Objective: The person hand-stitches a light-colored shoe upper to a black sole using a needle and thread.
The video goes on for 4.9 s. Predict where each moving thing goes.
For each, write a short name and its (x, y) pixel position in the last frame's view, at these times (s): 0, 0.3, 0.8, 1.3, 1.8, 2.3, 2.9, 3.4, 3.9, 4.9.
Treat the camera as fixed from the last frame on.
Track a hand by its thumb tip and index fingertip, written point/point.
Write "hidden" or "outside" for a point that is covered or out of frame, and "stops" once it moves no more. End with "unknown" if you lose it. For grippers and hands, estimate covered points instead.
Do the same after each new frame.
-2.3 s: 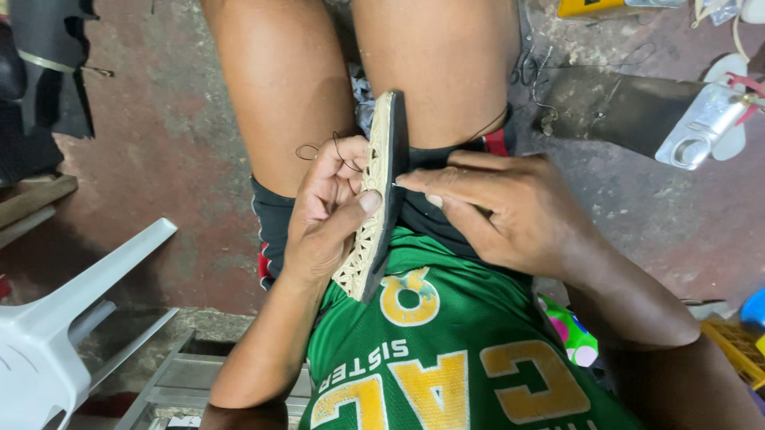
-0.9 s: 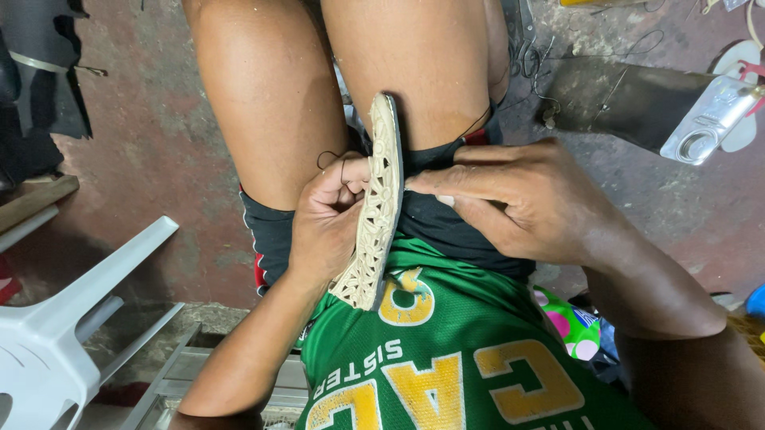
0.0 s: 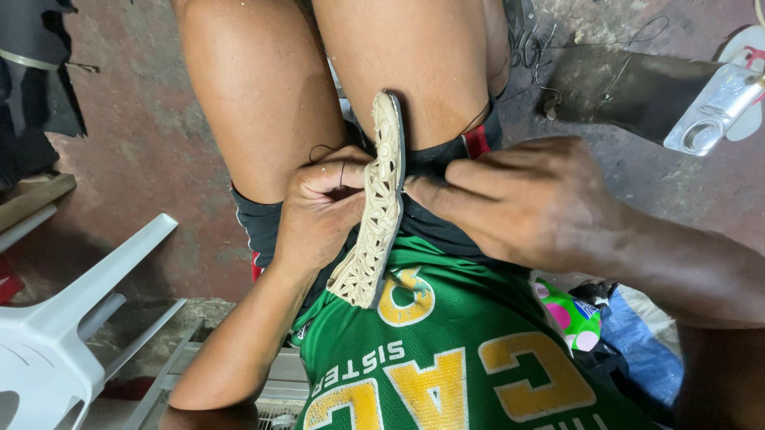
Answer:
cream woven shoe with black sole: (380, 203) (386, 202) (388, 207) (386, 206) (386, 201) (380, 193) (386, 205) (374, 202) (373, 203) (407, 195)
stitching awl with wooden handle: (409, 183) (452, 187) (453, 190) (447, 186) (459, 185) (467, 184) (483, 186) (469, 184) (463, 189) hidden
black sewing thread: (335, 161) (339, 159) (341, 163) (337, 162) (336, 158) (309, 176) (218, 187) (234, 215) hidden hidden
left hand: (388, 193)/(389, 181) (392, 193)/(393, 181) (394, 197)/(395, 185) (392, 192)/(394, 181) (390, 186)/(394, 175) (220, 211)/(244, 219) (367, 215)/(361, 185) (327, 189)/(351, 186) (359, 191)/(372, 174) (398, 188)/(402, 175)
right hand: (447, 211)/(415, 186) (444, 196)/(423, 188) (444, 201)/(428, 192) (430, 198)/(425, 194) (422, 187)/(428, 181) (433, 189)/(416, 176) (449, 193)/(423, 178) (434, 189)/(410, 180) (427, 197)/(407, 181) (424, 177)/(431, 173)

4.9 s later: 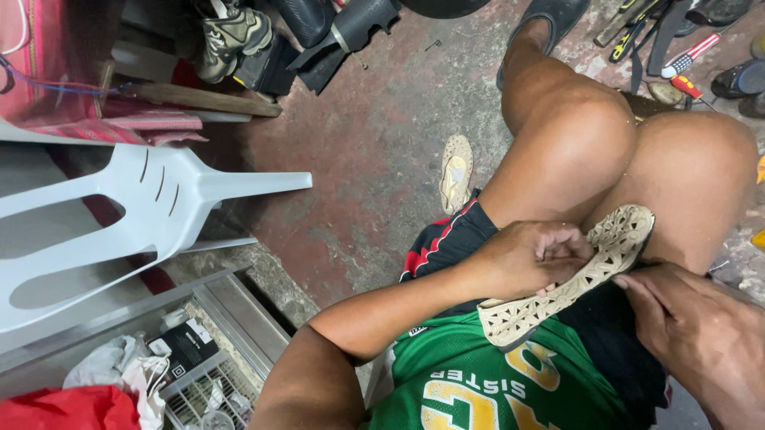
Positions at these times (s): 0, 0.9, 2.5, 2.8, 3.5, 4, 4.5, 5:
cream woven shoe with black sole: (578, 282) (605, 243) (643, 210) (639, 204) (593, 256) (550, 249) (565, 248) (567, 253)
stitching awl with wooden handle: hidden hidden hidden hidden (698, 312) (620, 274) (628, 271) (622, 257)
black sewing thread: hidden hidden (603, 295) (545, 289) (689, 295) (616, 250) (531, 209) (600, 249)
left hand: (578, 272)/(585, 266) (595, 288)/(616, 216) (617, 316)/(683, 223) (619, 312)/(681, 209) (560, 218)/(585, 195) (529, 242)/(492, 246) (482, 190)/(485, 180) (551, 244)/(527, 235)
right hand: (624, 280)/(629, 281) (633, 303)/(696, 326) (752, 284)/(761, 297) outside (639, 296)/(696, 235) (557, 259)/(632, 202) (566, 263)/(639, 198) (562, 286)/(653, 216)

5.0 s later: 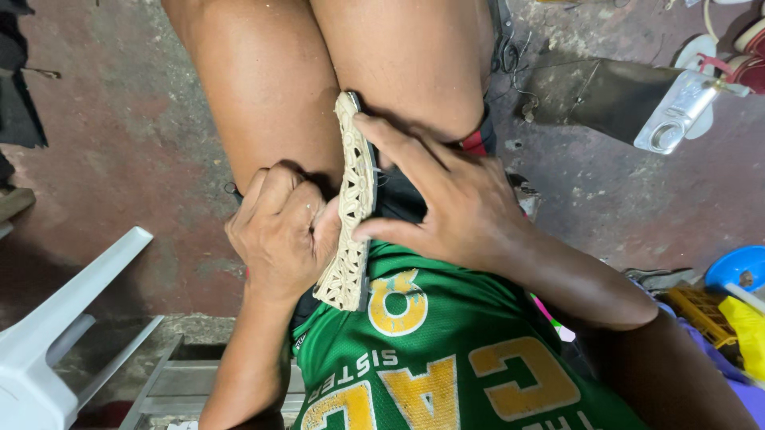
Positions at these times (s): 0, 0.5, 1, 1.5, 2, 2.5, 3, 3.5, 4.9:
cream woven shoe with black sole: (355, 201) (356, 201) (354, 201) (364, 206) (365, 199) (333, 221) (342, 232) (349, 202) (361, 180)
stitching awl with wooden handle: (399, 167) (389, 154) (503, 171) (452, 123) (459, 152) (405, 200) (341, 234) (393, 188) (382, 155)
black sewing thread: (380, 171) (287, 194) (399, 161) (396, 167) (427, 128) (480, 144) (456, 152) (458, 128) hidden
left hand: (345, 194)/(315, 207) (302, 203)/(296, 213) (352, 189)/(324, 185) (363, 199)/(305, 215) (386, 223)/(356, 197) (306, 253)/(321, 195) (326, 265)/(338, 218) (359, 227)/(350, 194) (369, 214)/(360, 174)
right hand: (372, 237)/(385, 111) (367, 225)/(391, 155) (479, 135)/(469, 161) (424, 133)/(441, 162) (468, 106)/(430, 132) (424, 210)/(399, 187) (383, 235)/(341, 218) (414, 193)/(381, 171) (415, 158)/(393, 149)

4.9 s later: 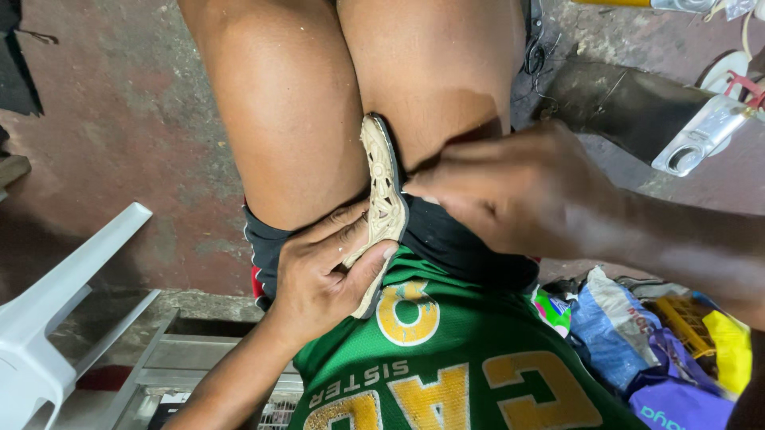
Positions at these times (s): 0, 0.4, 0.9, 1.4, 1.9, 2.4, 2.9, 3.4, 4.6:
cream woven shoe with black sole: (384, 213) (384, 210) (390, 229) (398, 234) (401, 229) (399, 219) (398, 217) (399, 215) (401, 174)
stitching awl with wooden handle: (409, 191) (403, 183) (486, 208) (493, 212) (504, 224) (441, 214) (428, 208) hidden hidden
left hand: (390, 247)/(383, 207) (392, 240)/(380, 200) (215, 236)/(233, 239) (360, 243)/(351, 224) (341, 210)/(364, 201) (381, 216)/(394, 202) (393, 215)/(398, 210) (391, 215)/(395, 213) (447, 227)/(447, 221)
right hand: (443, 196)/(421, 185) (418, 189)/(419, 178) (453, 207)/(435, 196) (459, 214)/(444, 204) (466, 221)/(447, 211) (467, 226)/(441, 213) (463, 223)/(442, 208) (432, 225)/(462, 205) (454, 259)/(498, 215)

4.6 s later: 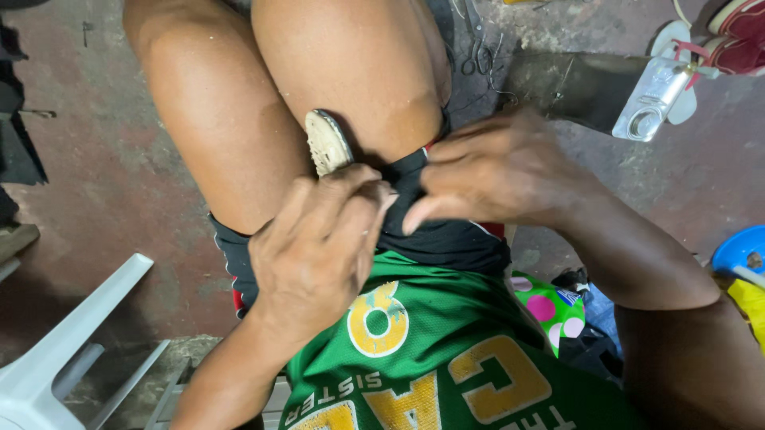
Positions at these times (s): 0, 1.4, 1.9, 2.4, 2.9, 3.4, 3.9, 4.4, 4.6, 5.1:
cream woven shoe with black sole: (331, 153) (318, 202) (321, 200) (340, 214) (330, 220) (312, 218) (308, 209) (334, 205) (313, 209) (319, 207)
stitching awl with wooden handle: hidden hidden (371, 212) (406, 195) (394, 195) (353, 199) (355, 192) (405, 190) (338, 173) (359, 160)
black sewing thread: hidden (375, 219) (359, 218) (390, 196) (371, 199) (340, 187) (262, 204) (246, 183) (254, 181) (290, 190)
left hand: (388, 199)/(381, 189) (380, 231)/(320, 127) (334, 218)/(299, 161) (319, 215)/(306, 204) (311, 217)/(300, 206) (286, 226)/(259, 263) (239, 227)/(225, 235) (295, 200)/(264, 233) (282, 196)/(262, 234) (275, 216)/(266, 199)
right hand: (415, 236)/(448, 188) (607, 94)/(611, 71) (401, 200)/(379, 142) (359, 224)/(372, 124) (349, 227)/(358, 119) (307, 231)/(302, 126) (305, 226)/(297, 112) (374, 247)/(361, 114) (319, 233)/(319, 127) (361, 191)/(380, 178)

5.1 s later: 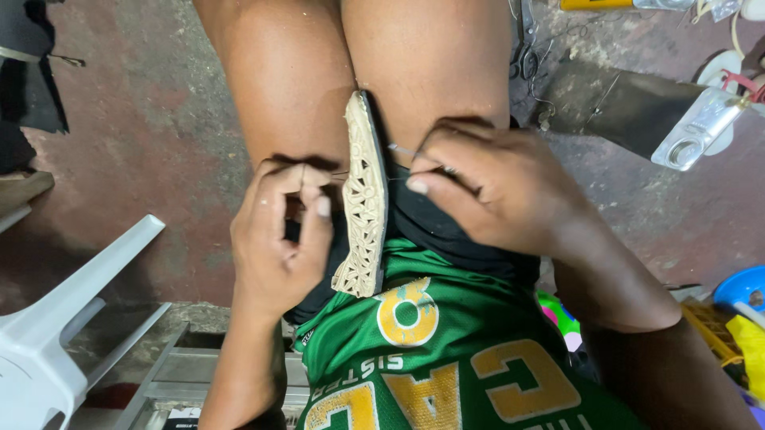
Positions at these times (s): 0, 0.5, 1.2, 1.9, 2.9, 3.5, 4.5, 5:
cream woven shoe with black sole: (365, 196) (374, 195) (392, 194) (376, 200) (381, 198) (382, 197) (345, 219) (353, 237)
stitching awl with wooden handle: (412, 154) (492, 164) (444, 88) (457, 64) (467, 116) (473, 98) (519, 193) (332, 235)
black sewing thread: (338, 176) (279, 150) (356, 183) (408, 160) (328, 172) (328, 177) (479, 99) (453, 151)
left hand: (316, 200)/(312, 181) (370, 180)/(330, 186) (390, 199)/(338, 196) (353, 199)/(327, 215) (371, 194)/(313, 219) (350, 205)/(304, 235) (335, 261)/(337, 183) (337, 275)/(350, 199)
right hand: (411, 186)/(430, 175) (492, 119)/(482, 149) (403, 94)/(421, 120) (425, 69)/(438, 104) (443, 120)/(444, 145) (433, 103)/(448, 140) (471, 175)/(450, 143) (385, 246)/(341, 228)

